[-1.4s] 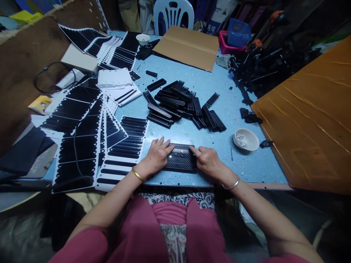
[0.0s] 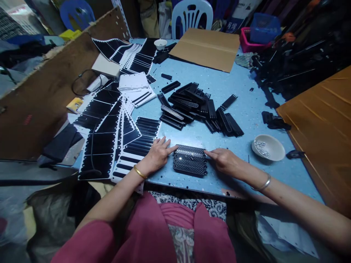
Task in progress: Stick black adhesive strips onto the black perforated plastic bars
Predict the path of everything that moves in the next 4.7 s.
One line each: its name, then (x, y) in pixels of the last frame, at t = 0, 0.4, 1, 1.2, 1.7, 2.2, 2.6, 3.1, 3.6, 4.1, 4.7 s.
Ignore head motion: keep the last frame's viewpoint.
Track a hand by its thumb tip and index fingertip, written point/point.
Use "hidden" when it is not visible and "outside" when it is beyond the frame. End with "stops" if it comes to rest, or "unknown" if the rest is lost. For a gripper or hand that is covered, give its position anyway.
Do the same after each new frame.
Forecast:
thin metal pin: (248, 159) (248, 159) (248, 159) (248, 159) (248, 159) (248, 159) (251, 161) (236, 155) (214, 151) (211, 151) (217, 153)
left hand: (165, 152)/(178, 146) (168, 152)/(179, 147) (169, 153)/(180, 148) (170, 152)/(179, 149) (170, 152)/(179, 149) (170, 152)/(179, 149) (188, 148)/(192, 149) (202, 152)/(199, 155) (202, 152)/(200, 155) (202, 152)/(202, 154) (202, 151)/(202, 153)
right hand: (217, 158)/(203, 154) (214, 156)/(202, 153) (212, 158)/(202, 153) (212, 158)/(202, 152) (211, 154)/(205, 150) (208, 152)/(205, 151) (251, 162)/(251, 162) (237, 161)/(233, 162) (217, 155)/(213, 156) (213, 153)/(209, 155) (222, 156)/(218, 158)

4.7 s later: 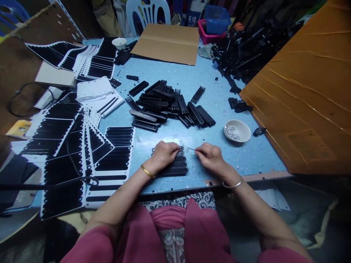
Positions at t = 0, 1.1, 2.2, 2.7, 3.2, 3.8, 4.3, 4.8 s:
thin metal pin: (191, 149) (218, 150) stops
left hand: (178, 150)/(180, 152) (151, 163)/(155, 156) (152, 167)/(160, 161) (152, 167)/(162, 158) (150, 164)/(160, 156) (151, 164)/(160, 156) (152, 164)/(161, 156) (149, 164)/(158, 158)
right hand: (197, 151)/(195, 153) (192, 157)/(180, 149) (186, 159)/(171, 155) (192, 158)/(177, 153) (196, 160)/(183, 154) (199, 164)/(182, 155) (197, 167)/(180, 155) (197, 167)/(179, 153)

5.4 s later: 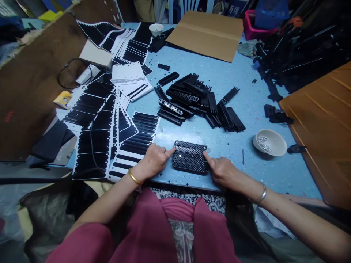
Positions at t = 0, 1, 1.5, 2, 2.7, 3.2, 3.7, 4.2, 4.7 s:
left hand: (163, 154)/(175, 148) (162, 157)/(176, 148) (163, 155)/(176, 148) (167, 154)/(176, 149) (169, 152)/(176, 149) (172, 164)/(181, 159) (170, 164)/(180, 156) (178, 164)/(182, 156) (178, 163)/(182, 156)
right hand: (217, 169)/(205, 152) (216, 167)/(203, 150) (215, 166)/(202, 150) (209, 161)/(201, 152) (209, 158)/(202, 151) (206, 162)/(194, 152) (209, 166)/(196, 154) (218, 171)/(204, 159) (217, 170)/(204, 158)

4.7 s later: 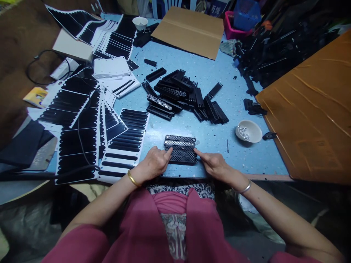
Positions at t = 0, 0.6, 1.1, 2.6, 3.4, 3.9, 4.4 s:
left hand: (170, 156)/(173, 149) (167, 156)/(173, 149) (164, 156)/(171, 149) (158, 155)/(167, 149) stops
right hand: (206, 160)/(194, 150) (204, 156)/(193, 149) (207, 161)/(193, 149) (200, 152)/(192, 149) (198, 155)/(193, 150) (195, 151)/(193, 153) (196, 150)/(196, 152)

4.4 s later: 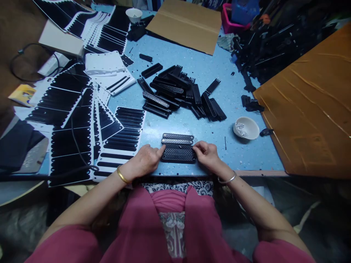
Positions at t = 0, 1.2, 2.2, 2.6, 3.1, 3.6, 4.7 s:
left hand: (156, 155)/(165, 146) (156, 157)/(166, 146) (175, 147)/(175, 148) (175, 150)/(172, 153) (170, 154)/(169, 155) (171, 154)/(169, 157) (165, 159)/(170, 156)
right hand: (194, 148)/(194, 150) (191, 149)/(195, 151) (193, 148)/(192, 147) (183, 147)/(181, 150) (188, 153)/(185, 155) (186, 151)/(184, 151) (188, 154)/(185, 150)

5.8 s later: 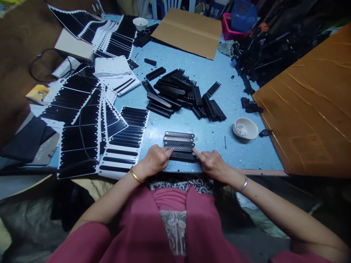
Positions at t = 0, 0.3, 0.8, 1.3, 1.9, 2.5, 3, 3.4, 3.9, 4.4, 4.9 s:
left hand: (165, 155)/(171, 152) (165, 155)/(171, 153) (165, 155)/(170, 154) (162, 154)/(167, 153) (158, 153)/(164, 152) (156, 153)/(165, 151) (151, 154)/(166, 149) (155, 153)/(164, 151) (166, 150)/(166, 152) (165, 148)/(163, 150) (167, 148)/(162, 153)
right hand: (206, 160)/(193, 150) (206, 159)/(193, 150) (206, 162)/(191, 150) (207, 161)/(191, 149) (207, 161)/(191, 149) (206, 161)/(192, 148) (205, 162)/(192, 148) (204, 161)/(191, 147) (201, 160)/(190, 147) (200, 158)/(191, 148) (198, 157)/(190, 149)

